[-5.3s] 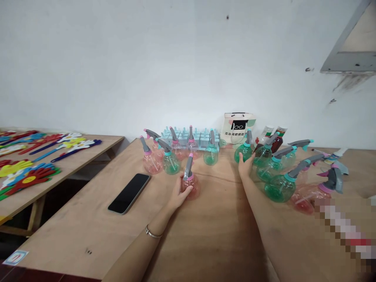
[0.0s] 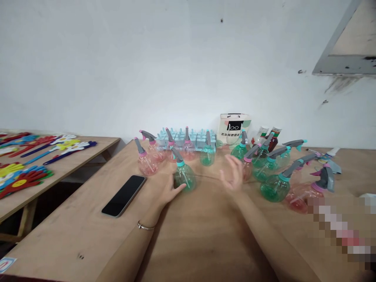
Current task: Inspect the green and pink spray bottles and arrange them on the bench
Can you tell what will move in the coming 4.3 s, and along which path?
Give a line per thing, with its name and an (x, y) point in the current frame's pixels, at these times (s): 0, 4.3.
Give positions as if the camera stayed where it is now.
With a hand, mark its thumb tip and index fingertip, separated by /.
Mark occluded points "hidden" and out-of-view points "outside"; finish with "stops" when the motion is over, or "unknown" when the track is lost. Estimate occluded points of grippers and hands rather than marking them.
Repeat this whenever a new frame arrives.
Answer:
green spray bottle: (184, 176) (253, 187)
right hand: (220, 170)/(226, 155) (254, 179)/(259, 163)

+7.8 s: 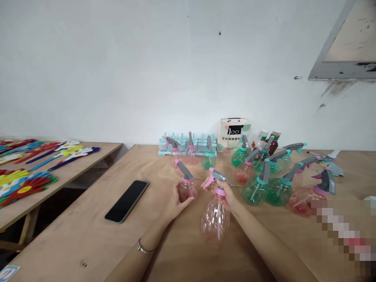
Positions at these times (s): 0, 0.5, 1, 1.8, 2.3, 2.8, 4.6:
pink spray bottle: (215, 217) (215, 214) (212, 216) hidden hidden (316, 223) (316, 223)
left hand: (191, 197)/(182, 184) (188, 195)/(181, 181) (188, 195)/(181, 181) (187, 194)/(181, 181) (187, 195)/(180, 181) (192, 201)/(190, 186) (191, 201)/(187, 186)

